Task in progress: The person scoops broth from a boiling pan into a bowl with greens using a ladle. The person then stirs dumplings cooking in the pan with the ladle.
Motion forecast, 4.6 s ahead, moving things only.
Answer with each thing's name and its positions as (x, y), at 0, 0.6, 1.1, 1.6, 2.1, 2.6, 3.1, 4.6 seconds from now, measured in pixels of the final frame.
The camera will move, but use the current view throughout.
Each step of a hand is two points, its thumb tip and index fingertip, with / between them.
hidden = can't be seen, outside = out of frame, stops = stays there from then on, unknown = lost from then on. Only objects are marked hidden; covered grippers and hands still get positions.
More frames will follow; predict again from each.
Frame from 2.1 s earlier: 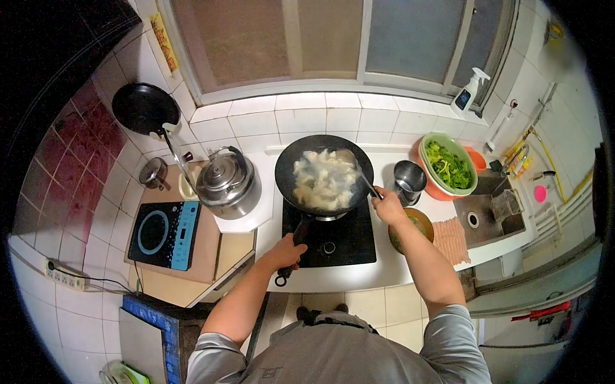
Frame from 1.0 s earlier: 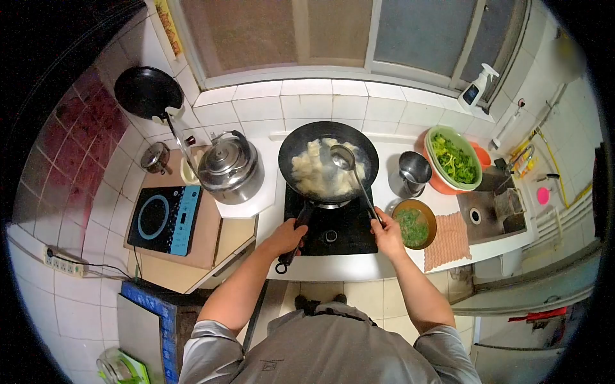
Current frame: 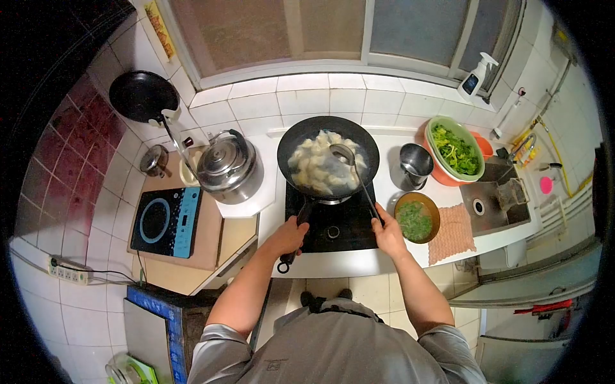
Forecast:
metal ladle with dark handle: (357, 174) (338, 191) (346, 172) (346, 181) (366, 196) (362, 199) hidden (349, 140)
right hand: (375, 218)/(378, 203) (373, 225)/(368, 214) (371, 208)/(369, 191) (369, 210)/(359, 195) (380, 214)/(377, 200) (373, 212)/(371, 201) (357, 184)/(352, 170) (371, 171)/(370, 158)

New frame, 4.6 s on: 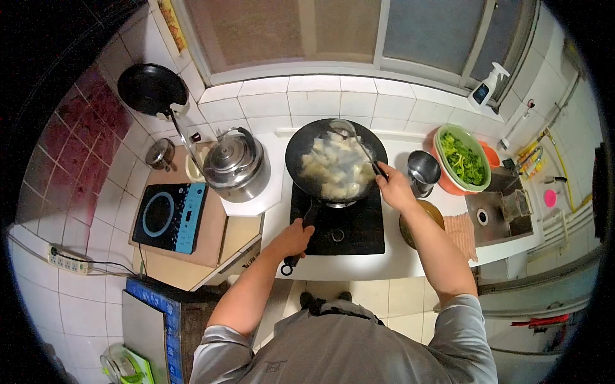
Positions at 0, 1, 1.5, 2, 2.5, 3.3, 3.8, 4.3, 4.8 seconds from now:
metal ladle with dark handle: (359, 144) (348, 162) (383, 162) (369, 171) (365, 180) (371, 176) stops
right hand: (379, 176)/(379, 164) (378, 188)/(374, 178) (396, 197)/(397, 183) (385, 201)/(382, 193) (380, 221)/(381, 208) stops

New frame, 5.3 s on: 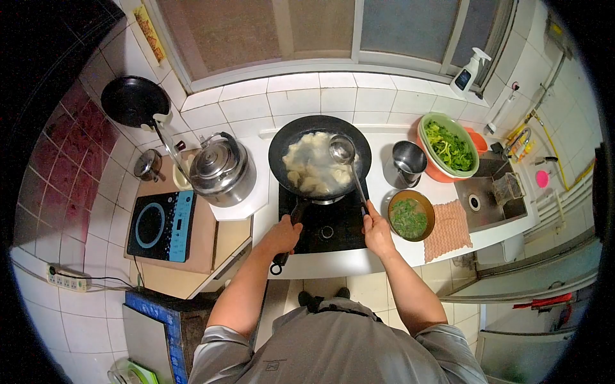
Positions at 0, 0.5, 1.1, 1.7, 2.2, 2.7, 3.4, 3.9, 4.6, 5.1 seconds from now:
metal ladle with dark handle: (354, 171) (351, 173) (353, 173) (356, 172) (355, 172) (313, 178) (332, 139) (328, 141) (317, 166) (330, 184)
right hand: (367, 216)/(370, 201) (367, 217)/(368, 203) (366, 218)/(368, 206) (367, 216)/(373, 199) (368, 219)/(372, 201) (339, 211)/(338, 194) (356, 172)/(354, 153) (347, 167)/(347, 154) (356, 192)/(348, 180) (370, 215)/(366, 198)

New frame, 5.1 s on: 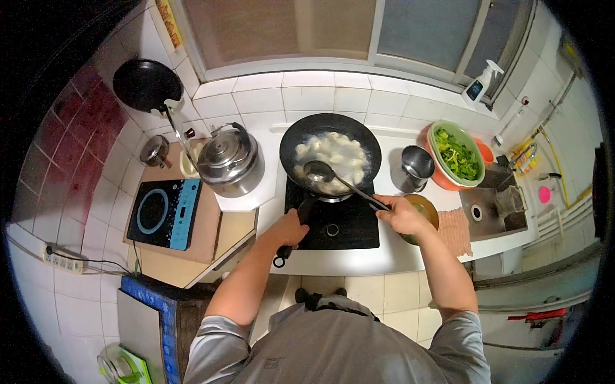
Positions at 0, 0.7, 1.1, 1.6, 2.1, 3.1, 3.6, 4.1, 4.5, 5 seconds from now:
metal ladle with dark handle: (341, 181) (375, 159) (367, 167) (352, 170) (372, 171) (373, 171) (377, 160) (374, 164) (365, 174) (359, 177)
left hand: (305, 226)/(294, 219) (305, 227)/(294, 221) (304, 226)/(293, 220) (304, 225)/(292, 218) (305, 225)/(294, 217) (306, 226)/(295, 220) (306, 226)/(293, 220) (308, 226)/(291, 221) (298, 213)/(291, 209) (323, 258)/(314, 252)
right hand: (379, 215)/(375, 199) (392, 193)/(391, 177) (383, 196)/(380, 190) (377, 204)/(374, 190) (378, 218)/(385, 201) (380, 219)/(385, 203) (393, 200)/(394, 181) (394, 187)/(392, 180) (396, 189)/(391, 184) (390, 191)/(382, 188)

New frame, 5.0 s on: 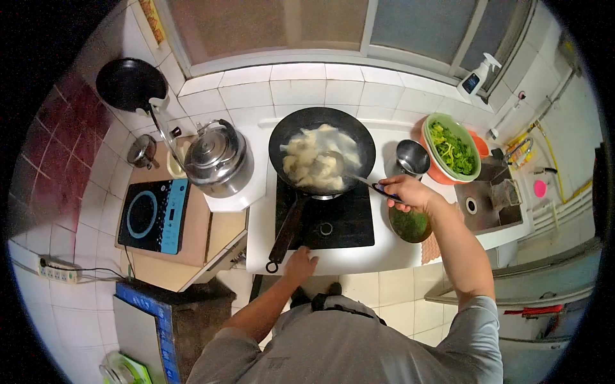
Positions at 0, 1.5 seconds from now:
metal ladle with dark handle: (354, 176) (308, 177)
left hand: (317, 258)/(308, 252) (265, 244)/(269, 250)
right hand: (386, 190)/(378, 186) (332, 197)/(328, 190)

